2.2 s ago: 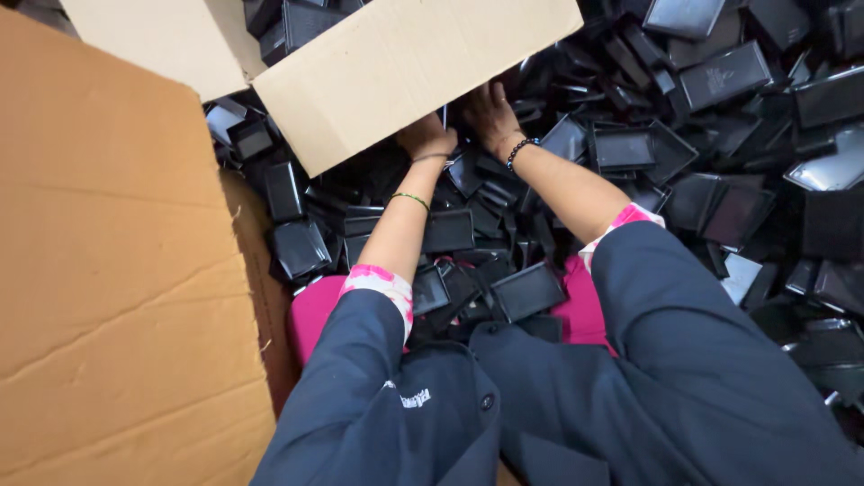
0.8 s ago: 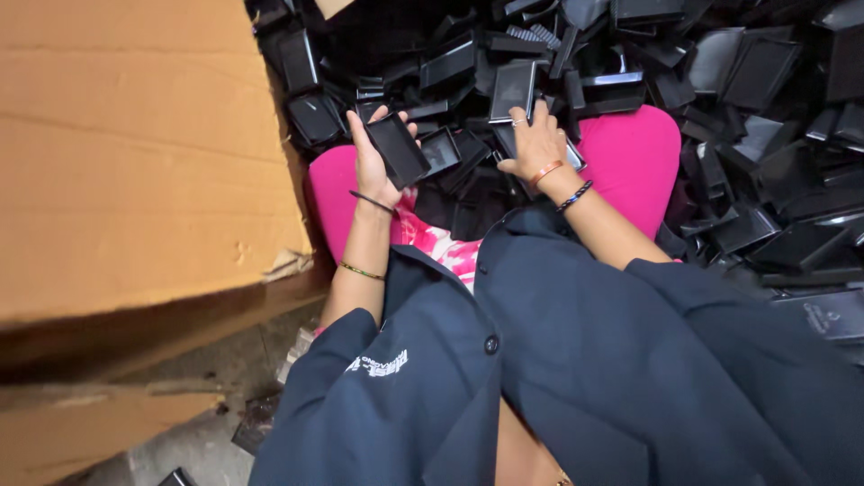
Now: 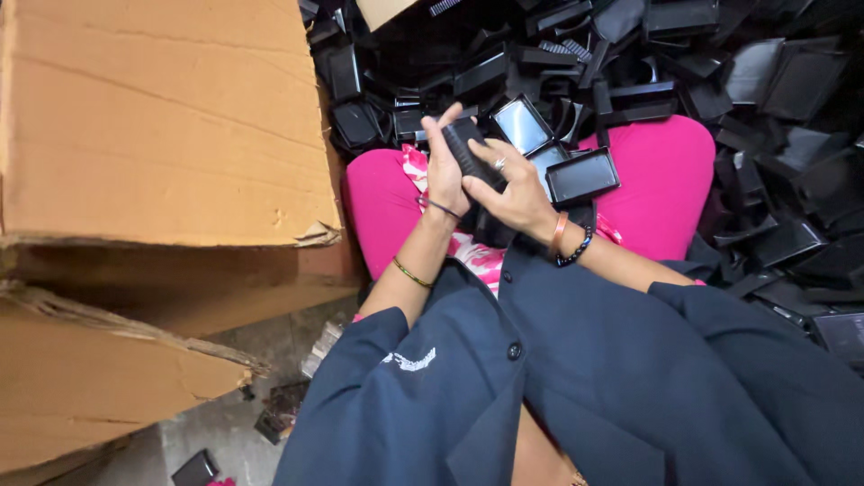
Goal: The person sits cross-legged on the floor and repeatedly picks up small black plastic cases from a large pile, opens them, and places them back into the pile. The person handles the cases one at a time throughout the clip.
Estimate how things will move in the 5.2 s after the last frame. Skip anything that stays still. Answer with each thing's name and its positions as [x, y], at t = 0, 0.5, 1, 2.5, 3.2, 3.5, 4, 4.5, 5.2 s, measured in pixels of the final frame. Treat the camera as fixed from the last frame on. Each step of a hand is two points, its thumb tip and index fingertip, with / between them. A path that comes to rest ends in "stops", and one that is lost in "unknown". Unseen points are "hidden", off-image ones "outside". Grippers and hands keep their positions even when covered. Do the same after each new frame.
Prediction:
black plastic case half: [466, 149] [457, 187] outside hidden hidden hidden hidden hidden hidden
black plastic case with ribbed edge: [483, 72] [483, 72] [488, 70] [472, 120] [446, 73] hidden hidden hidden hidden
slim black plastic case: hidden hidden hidden hidden hidden hidden [498, 76] [532, 111] [530, 116]
left hand: [421, 123]/[456, 109] [402, 167]/[430, 163] [497, 73]/[488, 50] [432, 103]/[467, 88] [440, 119]/[428, 88] [416, 117]/[403, 104] [458, 83]/[447, 71] [451, 2]/outside outside
right hand: [469, 187]/[473, 142] [476, 207]/[472, 174] outside [477, 148]/[482, 113] [473, 87]/[473, 48] unknown

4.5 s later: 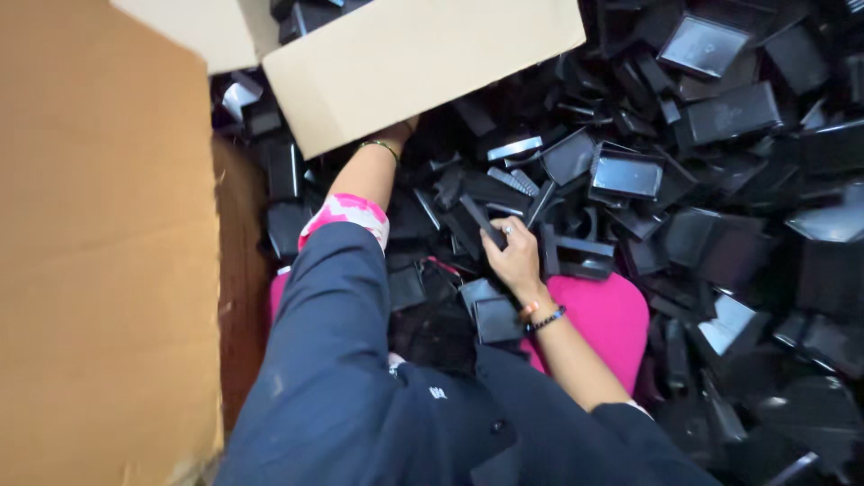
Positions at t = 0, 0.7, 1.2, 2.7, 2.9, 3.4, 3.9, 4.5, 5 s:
black rectangular plastic tray: hidden hidden hidden [454, 148] [468, 224] [473, 237] [473, 237] hidden hidden
black rectangular plastic tray: hidden hidden [450, 216] [432, 223] hidden hidden hidden hidden hidden
left hand: [410, 92]/[407, 77] [402, 85]/[410, 75] [444, 221]/[445, 185] [433, 173]/[436, 143] [414, 221]/[427, 174] [483, 83]/[488, 36] [398, 190]/[403, 155] [532, 91]/[513, 67] [576, 48]/[551, 12]
right hand: [483, 229]/[489, 224] [483, 232]/[489, 229] [499, 234]/[505, 230] [481, 229]/[489, 229] [483, 236]/[491, 232] [478, 240]/[487, 234] [481, 229]/[488, 222] [529, 217]/[533, 191] [600, 77]/[617, 2]

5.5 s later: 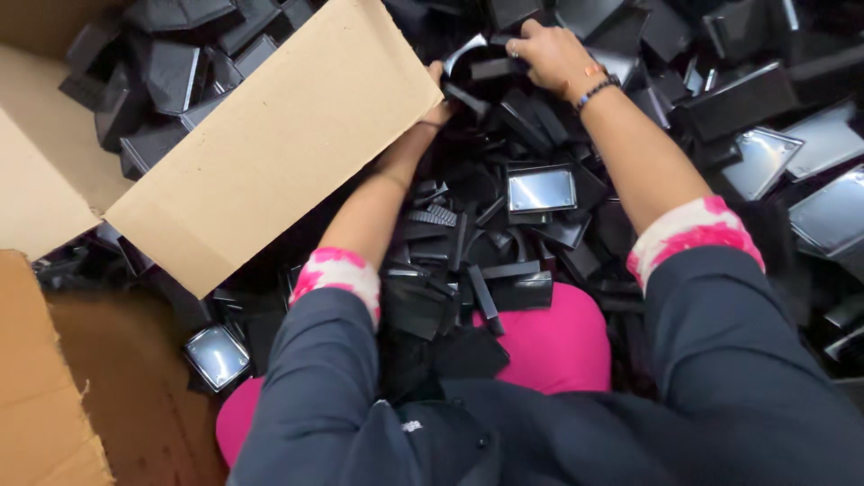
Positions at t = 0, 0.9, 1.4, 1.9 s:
left hand: [464, 93]/[442, 57] [519, 51]/[507, 30] unknown

